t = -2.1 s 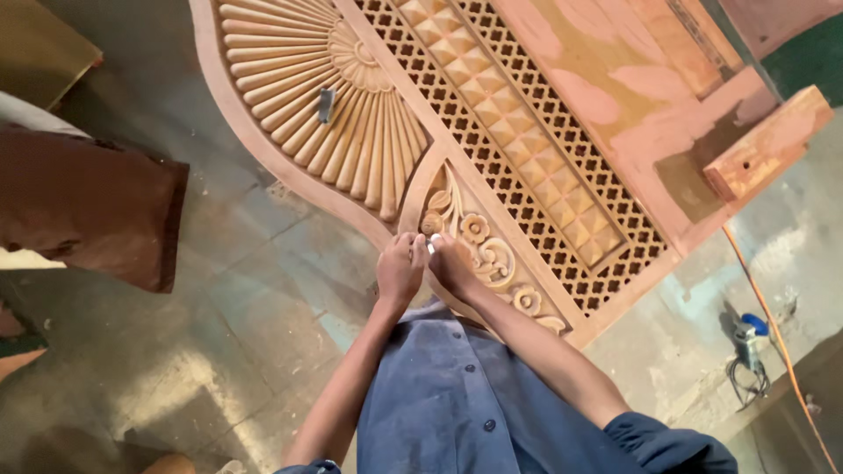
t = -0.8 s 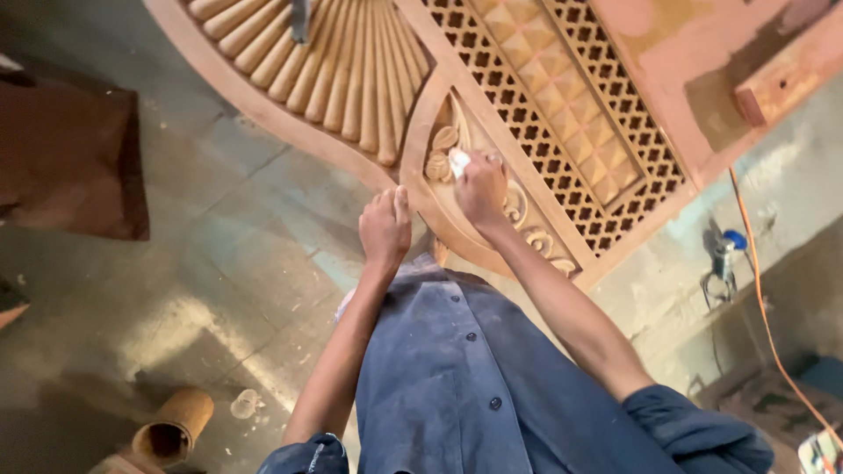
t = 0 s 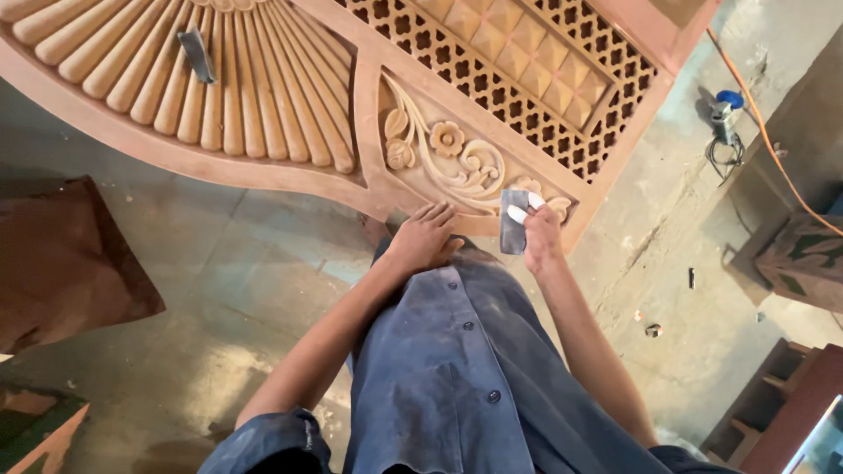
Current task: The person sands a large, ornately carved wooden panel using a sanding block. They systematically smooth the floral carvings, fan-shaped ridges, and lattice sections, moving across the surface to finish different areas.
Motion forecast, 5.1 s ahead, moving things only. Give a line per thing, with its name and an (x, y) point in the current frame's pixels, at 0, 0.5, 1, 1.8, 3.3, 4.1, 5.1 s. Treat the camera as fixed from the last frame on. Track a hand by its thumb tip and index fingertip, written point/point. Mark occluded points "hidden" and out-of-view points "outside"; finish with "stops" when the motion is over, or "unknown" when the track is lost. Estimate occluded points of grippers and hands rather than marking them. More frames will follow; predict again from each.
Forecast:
folded grey sandpaper piece: (514, 221) (494, 182) (426, 192) (455, 164) (458, 165) (449, 179) (446, 162)
left hand: (461, 247)/(457, 217) (452, 240)/(452, 210) (435, 230)/(428, 211) (409, 207)/(405, 196) (393, 184)/(394, 183) (395, 182)/(394, 178) (394, 187)/(391, 187)
right hand: (515, 210)/(518, 194) (492, 178)/(487, 165) (429, 184)/(418, 173) (455, 185)/(448, 166) (459, 177)/(449, 169) (455, 202)/(431, 198) (448, 169)/(447, 162)

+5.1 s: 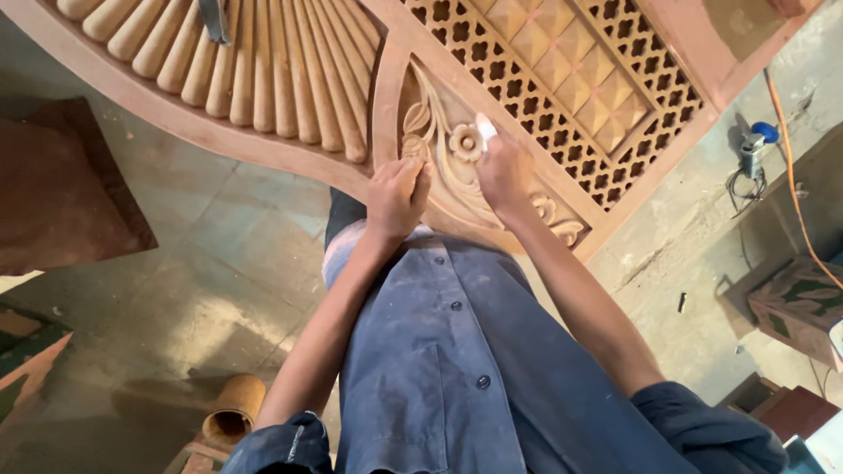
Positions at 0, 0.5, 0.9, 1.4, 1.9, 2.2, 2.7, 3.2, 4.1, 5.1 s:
folded grey sandpaper piece: (483, 141) (490, 145) (496, 148) (502, 152) (491, 133) (485, 133) (486, 174) (503, 162) (475, 146) (478, 126)
left hand: (429, 164)/(426, 164) (431, 164)/(426, 164) (431, 163)/(427, 162) (429, 157)/(426, 154) (430, 156)/(430, 149) (434, 154)/(433, 148) (436, 154)/(434, 152) (434, 156)/(432, 154) (479, 151)/(467, 146) (487, 128)/(467, 125)
right hand: (485, 149)/(484, 141) (477, 154)/(468, 136) (466, 164)/(460, 158) (507, 146)/(504, 123) (489, 133)/(500, 104) (482, 138)/(492, 121) (482, 143)/(487, 154) (502, 135)/(507, 152) (547, 157)/(519, 170) (525, 162)/(531, 149)

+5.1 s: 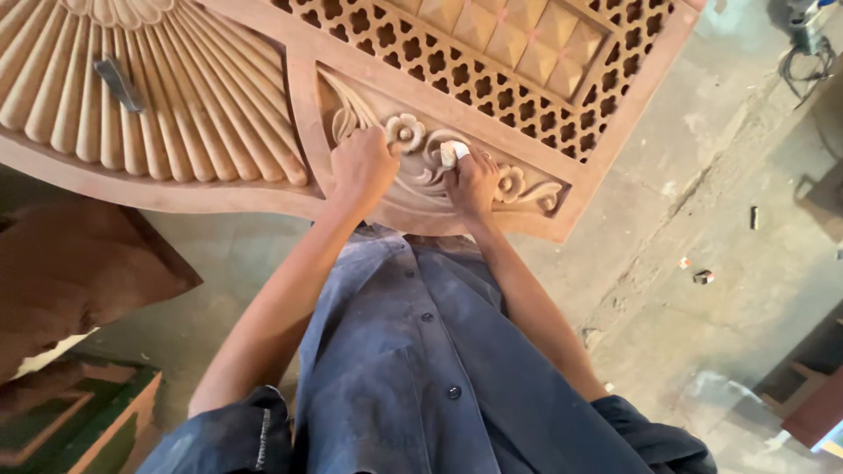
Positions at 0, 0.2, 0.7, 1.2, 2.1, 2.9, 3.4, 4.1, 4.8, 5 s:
folded grey sandpaper piece: (393, 145) (390, 123) (392, 128) (402, 129) hidden hidden (323, 122) (327, 110) (330, 97) (321, 131)
left hand: (400, 144)/(381, 147) (400, 124)/(382, 129) (399, 127)/(383, 132) (400, 137)/(391, 137) (396, 134)/(382, 137) (336, 109)/(326, 118) (329, 119)/(317, 118) (320, 120)/(313, 104) (332, 111)/(318, 104) (332, 116)/(321, 112)
right hand: (450, 165)/(451, 152) (450, 168)/(451, 154) (452, 167)/(450, 147) (447, 165)/(446, 146) (437, 165)/(440, 144) (434, 157)/(434, 146) (429, 152)/(430, 144) (424, 150)/(428, 139) (424, 144)/(429, 140) (424, 142)/(429, 139)

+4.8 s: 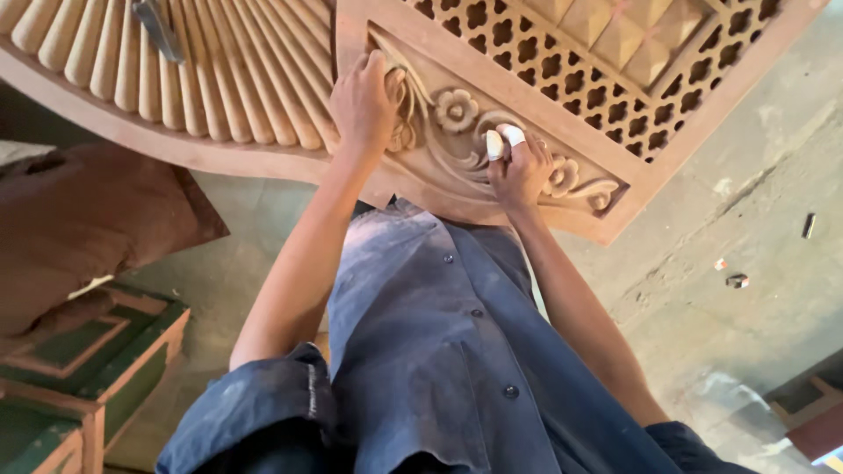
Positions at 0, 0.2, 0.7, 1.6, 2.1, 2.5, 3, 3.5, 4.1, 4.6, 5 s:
folded grey sandpaper piece: (391, 71) (377, 108) (399, 69) hidden hidden hidden hidden (365, 113) hidden hidden hidden
left hand: (392, 87)/(377, 79) (391, 92)/(379, 86) (402, 82)/(385, 75) (394, 86)/(385, 66) (383, 91)/(379, 81) (380, 84)/(369, 76) (384, 61)/(367, 56) (371, 106)/(356, 103) (373, 119)/(373, 105) (376, 117)/(382, 108) (364, 123)/(366, 121)

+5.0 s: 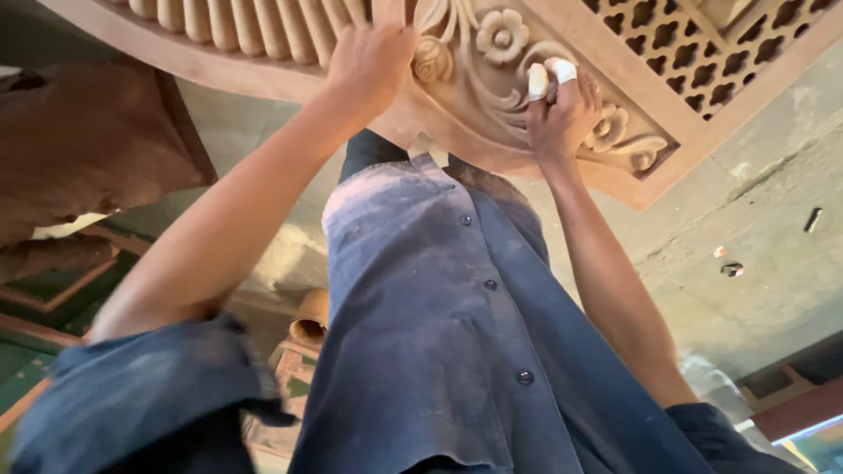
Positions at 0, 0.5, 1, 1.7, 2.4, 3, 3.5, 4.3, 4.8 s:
folded grey sandpaper piece: hidden (435, 52) (432, 55) hidden hidden (422, 45) (467, 127) (471, 108) (454, 96)
left hand: (396, 52)/(399, 50) (438, 51)/(428, 53) (438, 52)/(424, 37) (427, 69)/(419, 60) (430, 18)/(416, 25) (434, 46)/(416, 47) (444, 98)/(448, 91) (393, 92)/(372, 71) (387, 90)/(366, 71)
right hand: (537, 70)/(547, 63) (536, 65)/(547, 62) (538, 56)/(547, 50) (536, 58)/(549, 51) (540, 58)/(551, 52) (546, 55)/(558, 45) (480, 140)/(453, 96) (476, 134)/(450, 113) (472, 124)/(438, 102)

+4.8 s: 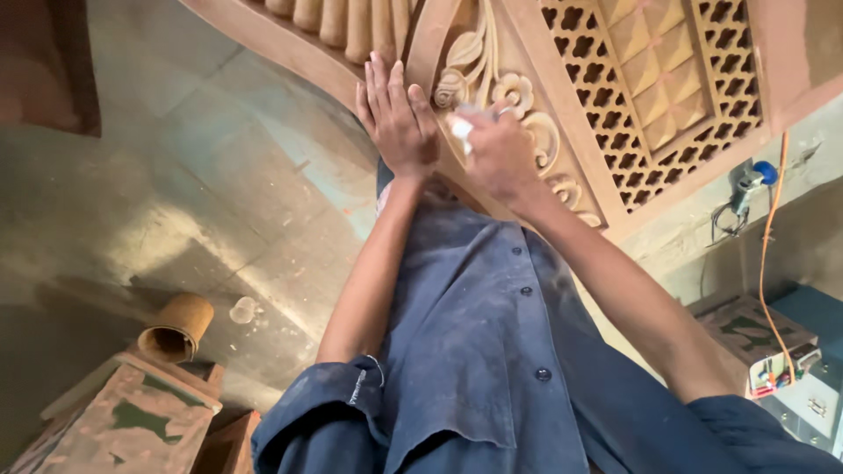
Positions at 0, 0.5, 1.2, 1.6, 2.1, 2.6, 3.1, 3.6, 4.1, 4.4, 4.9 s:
folded grey sandpaper piece: (472, 116) (489, 78) outside outside outside outside (512, 6) (508, 33) outside (489, 3) outside
left hand: (414, 90)/(397, 66) (413, 87)/(395, 63) (415, 82)/(395, 58) (416, 80)/(392, 57) (419, 80)/(394, 57) (421, 82)/(393, 58) (425, 76)/(394, 53) (431, 80)/(392, 55) (426, 79)/(387, 54) stops
right hand: (480, 144)/(456, 116) (489, 107)/(467, 75) (490, 23)/outside (498, 18)/(480, 9) (502, 6)/outside (497, 9)/(479, 10) (523, 27)/(515, 35) (523, 50)/(492, 48) (493, 32)/outside (480, 33)/outside (479, 34)/(469, 18)

